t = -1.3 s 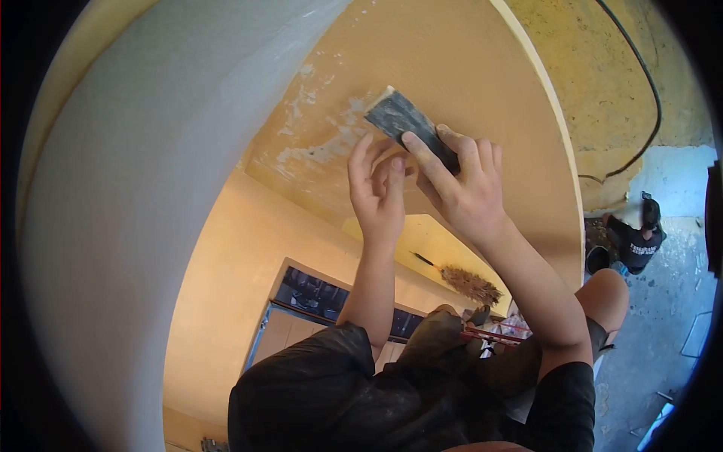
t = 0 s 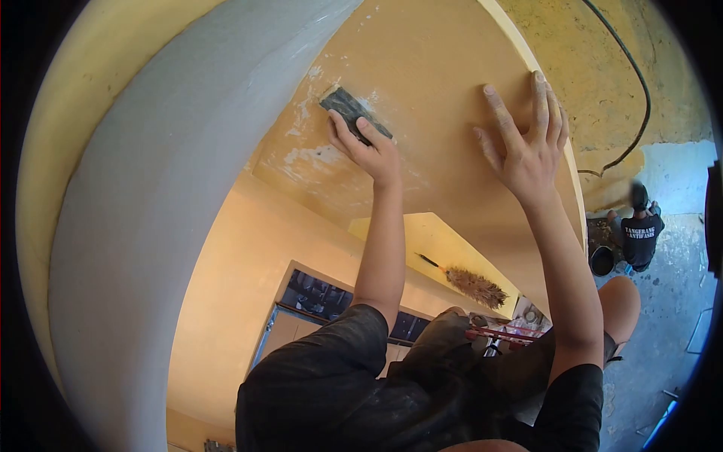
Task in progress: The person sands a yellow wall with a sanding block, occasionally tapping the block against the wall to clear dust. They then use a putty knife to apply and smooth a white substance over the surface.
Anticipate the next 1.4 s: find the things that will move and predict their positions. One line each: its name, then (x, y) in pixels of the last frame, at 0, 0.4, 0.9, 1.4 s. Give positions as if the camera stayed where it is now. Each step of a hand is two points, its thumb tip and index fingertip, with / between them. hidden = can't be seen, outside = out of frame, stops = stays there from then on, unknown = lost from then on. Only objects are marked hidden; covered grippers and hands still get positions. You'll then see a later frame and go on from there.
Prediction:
left hand: (358, 120)/(331, 110) (376, 120)/(334, 109) stops

